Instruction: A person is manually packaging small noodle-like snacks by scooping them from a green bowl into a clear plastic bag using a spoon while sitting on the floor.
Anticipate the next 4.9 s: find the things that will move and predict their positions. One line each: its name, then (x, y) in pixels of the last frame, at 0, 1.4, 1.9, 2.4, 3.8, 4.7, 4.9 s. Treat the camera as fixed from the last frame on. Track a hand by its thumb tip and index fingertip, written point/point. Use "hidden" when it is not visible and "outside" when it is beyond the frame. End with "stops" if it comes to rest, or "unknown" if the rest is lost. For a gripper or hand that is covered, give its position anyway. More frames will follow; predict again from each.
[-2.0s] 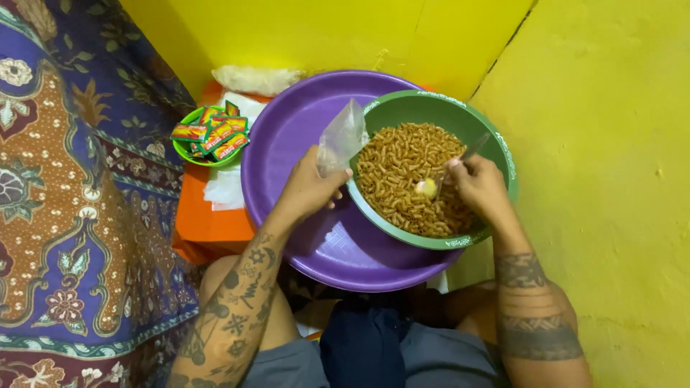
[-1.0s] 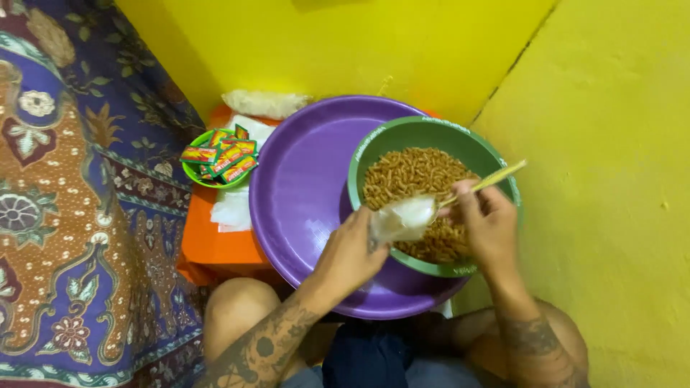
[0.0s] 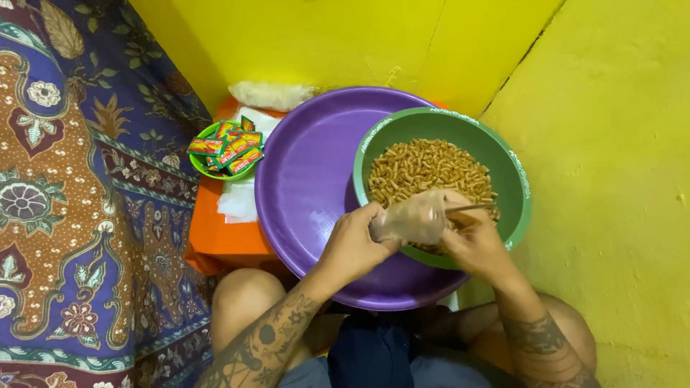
clear plastic bag: (410, 219) (401, 233) (414, 231) (410, 229) (388, 199) (362, 180) (358, 183)
metal spoon: (445, 211) (438, 220) (452, 213) (444, 217) (493, 175) (447, 173) (444, 177)
left hand: (399, 244)/(382, 230) (395, 253)/(394, 240) (408, 267)/(403, 237) (402, 254)/(399, 234) (372, 224)/(378, 209) (347, 208)/(348, 198) (351, 208)/(342, 205)
right hand: (429, 226)/(423, 222) (421, 223)/(412, 220) (433, 217)/(425, 228) (421, 225)/(416, 228) (482, 172)/(467, 167) (446, 174)/(444, 177) (442, 181)/(442, 190)

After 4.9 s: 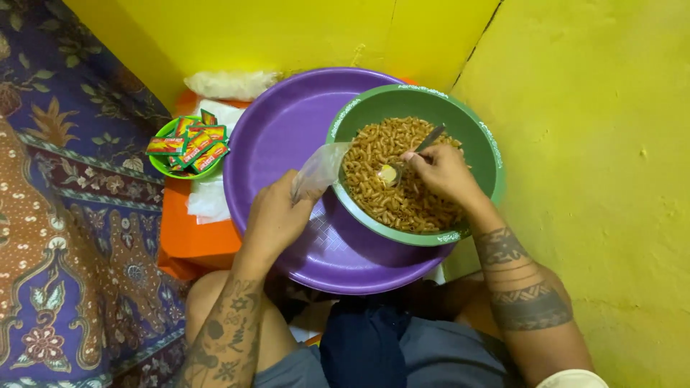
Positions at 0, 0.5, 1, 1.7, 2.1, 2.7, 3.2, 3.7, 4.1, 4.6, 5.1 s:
clear plastic bag: (320, 170) (332, 199) (367, 194) (374, 193) (363, 205) (379, 200) (372, 201) (374, 202) (371, 204) (371, 200) (380, 201)
metal spoon: (411, 155) (422, 155) (410, 167) (408, 172) (378, 202) (395, 193) (398, 186) (388, 202) (383, 203) (396, 184) (404, 182)
left hand: (315, 196)/(306, 194) (322, 222)/(316, 212) (355, 219)/(343, 204) (351, 220)/(351, 190) (350, 223)/(355, 198) (357, 220)/(362, 200) (356, 221)/(353, 202) (361, 219)/(357, 195) (368, 218)/(361, 195) (361, 217)/(355, 193) (368, 225)/(363, 199)
right hand: (409, 159)/(411, 169) (418, 149)/(413, 159) (405, 165)/(397, 169) (399, 183)/(396, 188) (359, 213)/(351, 197) (375, 200)/(373, 194) (396, 185)/(386, 185) (374, 207)/(363, 203) (363, 205)/(356, 209) (384, 182)/(371, 184) (398, 191)/(401, 213)

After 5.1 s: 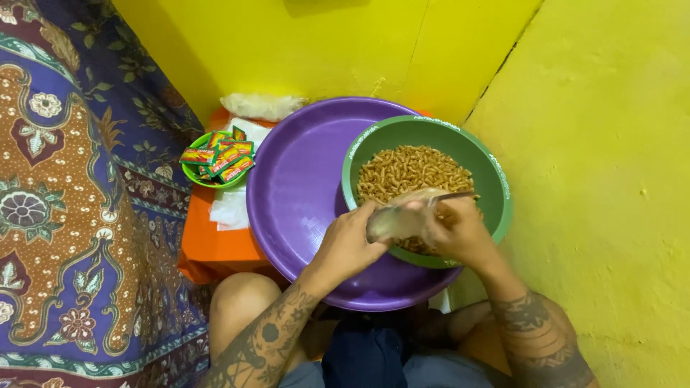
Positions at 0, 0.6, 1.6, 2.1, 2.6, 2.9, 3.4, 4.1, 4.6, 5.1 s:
clear plastic bag: (399, 220) (387, 220) (384, 220) (396, 215) (396, 219) (391, 219) (388, 222) (319, 181) (313, 168) (345, 179)
metal spoon: (425, 204) (416, 213) (409, 217) (421, 206) (425, 204) (411, 218) (410, 220) (495, 173) (469, 177) (440, 184)
left hand: (385, 242)/(382, 217) (377, 233)/(382, 218) (379, 235)/(383, 215) (387, 237)/(386, 216) (388, 243)/(384, 214) (383, 234)/(382, 214) (381, 236)/(374, 220) (338, 186)/(356, 190) (346, 207)/(322, 181) (356, 226)/(352, 204)
right hand: (419, 211)/(420, 232) (406, 211)/(401, 217) (393, 220)/(388, 221) (405, 206)/(400, 213) (412, 202)/(403, 208) (397, 223)/(388, 218) (396, 228)/(394, 224) (480, 173)/(474, 166) (468, 181)/(462, 179) (437, 191)/(434, 195)

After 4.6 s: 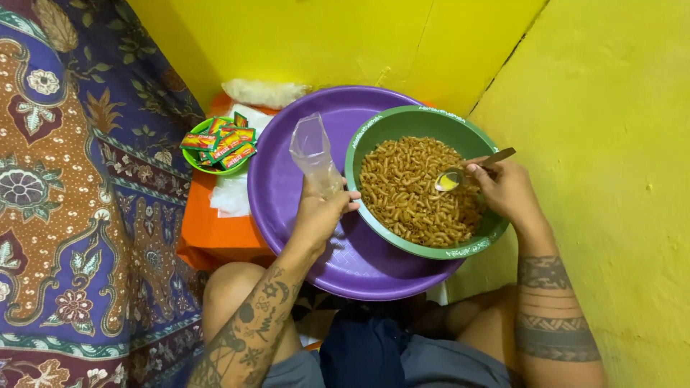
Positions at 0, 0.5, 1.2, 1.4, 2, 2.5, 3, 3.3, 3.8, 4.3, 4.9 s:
clear plastic bag: (315, 156) (348, 167) (369, 191) (379, 197) (401, 199) (412, 199) (397, 204) (398, 202) (393, 204) (395, 210) (390, 210)
metal spoon: (474, 167) (444, 174) (464, 162) (440, 174) (425, 195) (438, 187) (421, 202) (437, 191) (436, 194) (416, 207) (409, 208)
left hand: (348, 196)/(324, 170) (358, 215)/(355, 194) (352, 220)/(341, 206) (360, 225)/(355, 207) (377, 217)/(383, 189) (391, 222)/(390, 186) (378, 221)/(379, 185) (381, 222)/(380, 187) (377, 223)/(380, 187) (375, 224)/(378, 189) (376, 227)/(380, 193)
right hand: (473, 171)/(467, 169) (440, 181)/(438, 185) (461, 159)/(450, 156) (436, 171)/(426, 170) (404, 199)/(395, 189) (429, 188)/(415, 190) (403, 205)/(395, 201) (418, 181)/(413, 180) (414, 190)/(412, 191) (404, 209)/(390, 205) (397, 211)/(381, 209)

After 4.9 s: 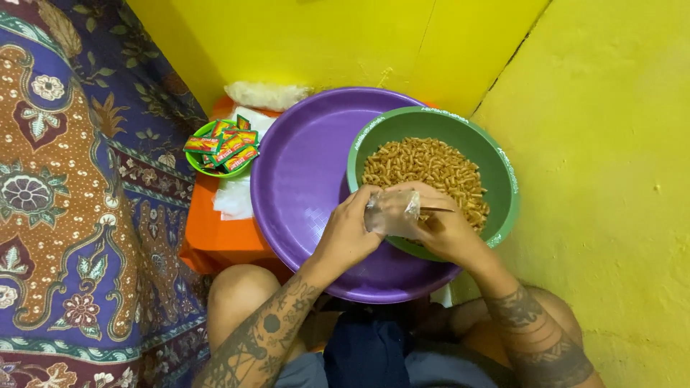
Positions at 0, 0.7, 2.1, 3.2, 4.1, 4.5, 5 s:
clear plastic bag: (392, 212) (397, 211) (398, 211) (397, 215) (404, 213) (377, 198) (320, 165)
metal spoon: (412, 210) (420, 205) (419, 206) (413, 213) (425, 202) (436, 195) (476, 178)
left hand: (379, 228)/(383, 195) (381, 228)/(383, 196) (380, 227)/(383, 195) (375, 232)/(384, 199) (378, 233)/(388, 201) (356, 216)/(362, 190) (345, 180)/(315, 168)
right hand: (400, 213)/(384, 211) (407, 202)/(392, 206) (409, 206)/(391, 203) (394, 216)/(381, 212) (407, 209)/(399, 208) (420, 197)/(415, 192) (469, 180)/(468, 184)

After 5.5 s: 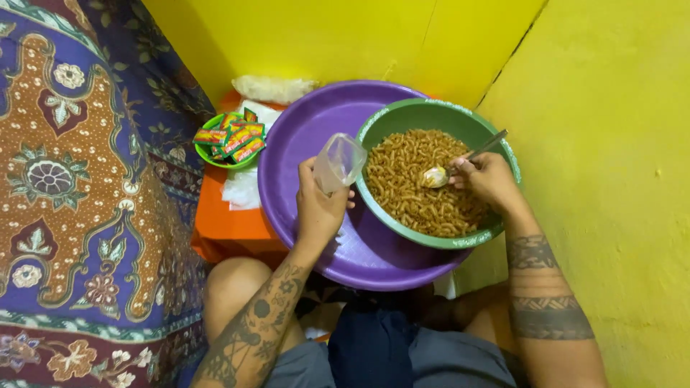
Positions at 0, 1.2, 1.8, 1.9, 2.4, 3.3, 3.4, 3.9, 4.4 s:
clear plastic bag: (339, 164) (392, 189) (390, 198) (388, 196) (384, 198) (399, 191) (389, 193) (387, 201) (368, 206)
metal spoon: (463, 161) (473, 156) (432, 185) (428, 190) (417, 193) (433, 186) (421, 195) (416, 199) (399, 204)
left hand: (343, 182)/(323, 161) (374, 209)/(374, 201) (390, 224)/(388, 206) (389, 224)/(384, 200) (385, 224)/(379, 206) (392, 223)/(391, 187) (386, 221)/(389, 185) (379, 225)/(380, 188) (364, 232)/(361, 198)
right hand: (462, 158)/(461, 164) (472, 153)/(463, 158) (411, 194)/(402, 187) (413, 197)/(401, 193) (405, 200)/(391, 200) (410, 187)/(420, 209) (401, 203)/(408, 210) (404, 204)/(394, 202) (388, 209)/(383, 203)

